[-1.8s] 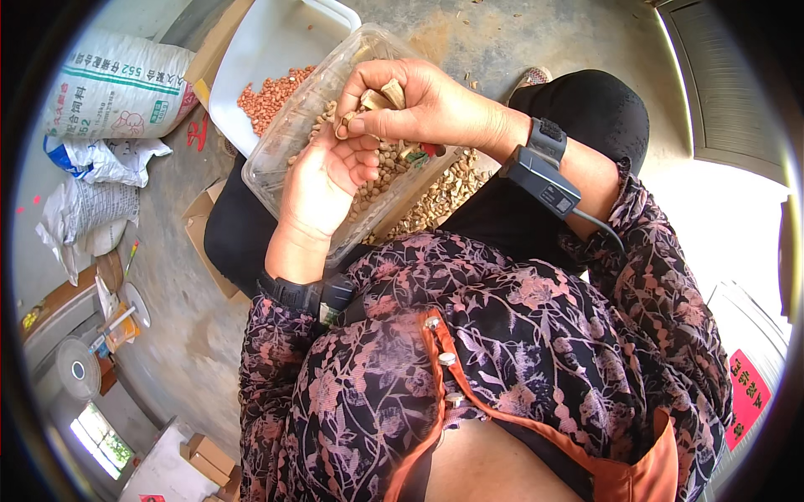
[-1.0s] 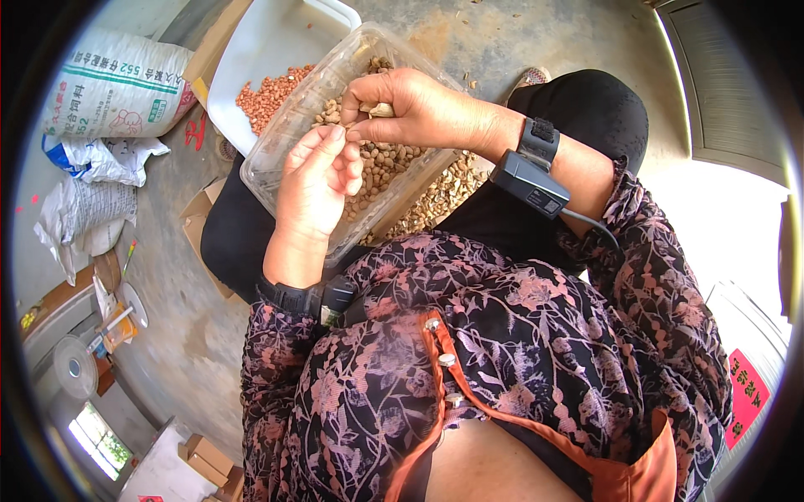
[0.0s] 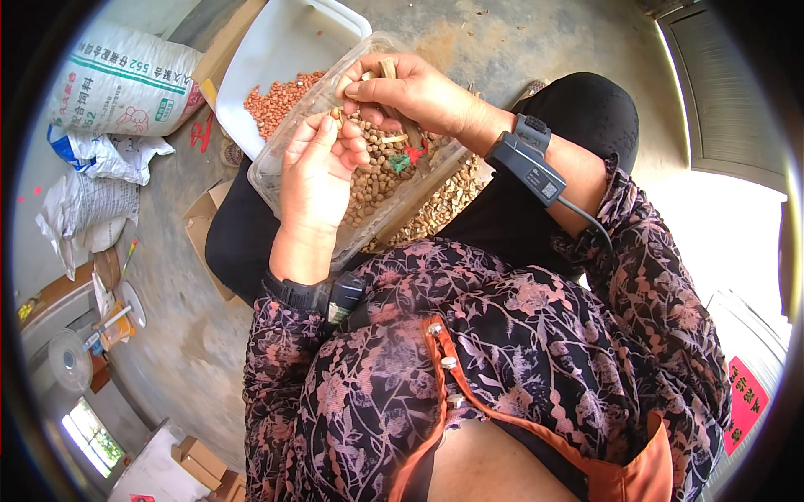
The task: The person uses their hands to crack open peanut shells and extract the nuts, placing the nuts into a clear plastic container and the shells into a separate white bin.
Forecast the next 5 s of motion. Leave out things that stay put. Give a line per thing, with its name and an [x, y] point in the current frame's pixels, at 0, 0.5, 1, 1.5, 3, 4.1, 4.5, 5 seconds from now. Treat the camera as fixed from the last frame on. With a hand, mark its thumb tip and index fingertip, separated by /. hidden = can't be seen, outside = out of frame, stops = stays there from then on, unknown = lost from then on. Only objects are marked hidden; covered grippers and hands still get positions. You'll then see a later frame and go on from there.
bamboo peanut-cracking tongs with red binding: [394, 114] [398, 113] [396, 125] [407, 135] [461, 124] [495, 81] [486, 100] [490, 101]
peanut pod: [337, 114] [338, 111] [344, 120] [356, 129] hidden hidden hidden hidden
left hand: [324, 119]/[338, 119] [326, 117]/[338, 113] [338, 124]/[344, 126] [345, 131]/[357, 131] [292, 143]/[297, 136] [419, 95]/[418, 84] [415, 102]/[416, 97] [421, 112]/[426, 105]
right hand: [345, 87]/[348, 104] [347, 104]/[337, 110] [350, 121]/[345, 122] [364, 130]/[355, 131] [422, 150]/[407, 142] [469, 57]/[454, 43] [459, 99]/[454, 92] [461, 100]/[460, 90]

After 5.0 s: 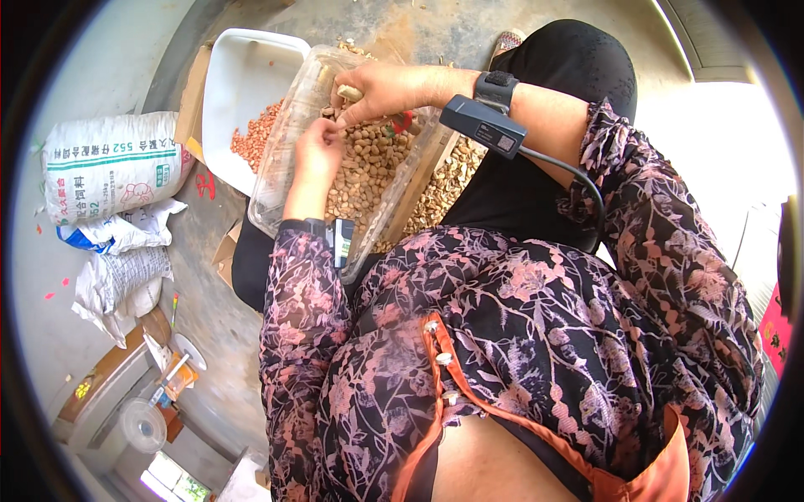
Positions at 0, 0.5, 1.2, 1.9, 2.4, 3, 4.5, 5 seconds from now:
bamboo peanut-cracking tongs with red binding: [377, 108] [370, 103] [372, 109] [381, 110] [332, 133] [326, 166] hidden hidden
peanut pod: hidden hidden hidden [350, 147] [274, 164] [296, 183] stops
left hand: [334, 137]/[337, 128] [320, 160]/[317, 150] [321, 161]/[321, 151] [362, 150]/[356, 144] [268, 172]/[275, 161] [286, 190]/[284, 180] [300, 183]/[299, 165] [287, 188]/[294, 173]
right hand: [339, 124]/[344, 109] [321, 101]/[347, 110] [321, 85]/[341, 115] [329, 103]/[345, 113] [302, 156]/[296, 135] [310, 199]/[288, 179] [316, 200]/[299, 181] [309, 208]/[290, 185]

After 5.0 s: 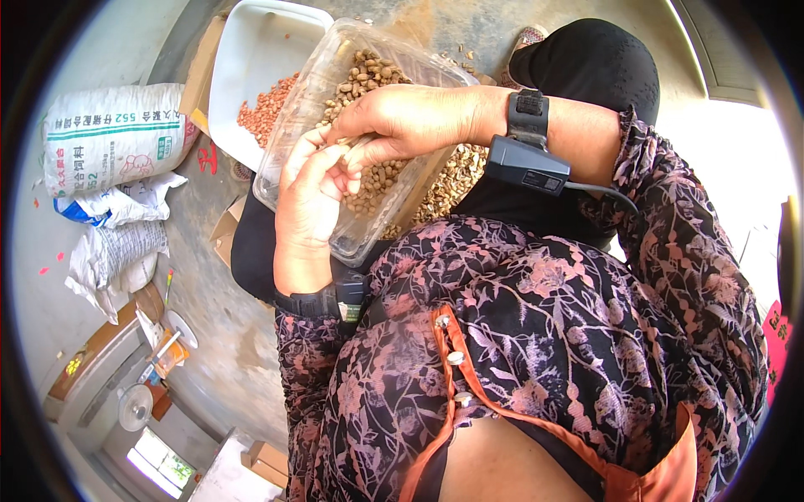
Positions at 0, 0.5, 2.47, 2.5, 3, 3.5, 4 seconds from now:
bamboo peanut-cracking tongs with red binding: hidden hidden [430, 96] [429, 92] [429, 92] [416, 108] [406, 122]
peanut pod: [348, 143] [332, 148] hidden hidden hidden hidden hidden
left hand: [332, 146]/[339, 131] [319, 153]/[332, 137] [223, 147]/[222, 130] [222, 140]/[219, 122] [327, 167]/[326, 159] [327, 154]/[328, 148] [315, 139]/[326, 132]
right hand: [357, 171]/[334, 144] [340, 166]/[345, 149] [379, 131]/[394, 127] [373, 117]/[389, 116] [367, 71]/[373, 98] [350, 94]/[371, 115] [352, 127]/[357, 131]

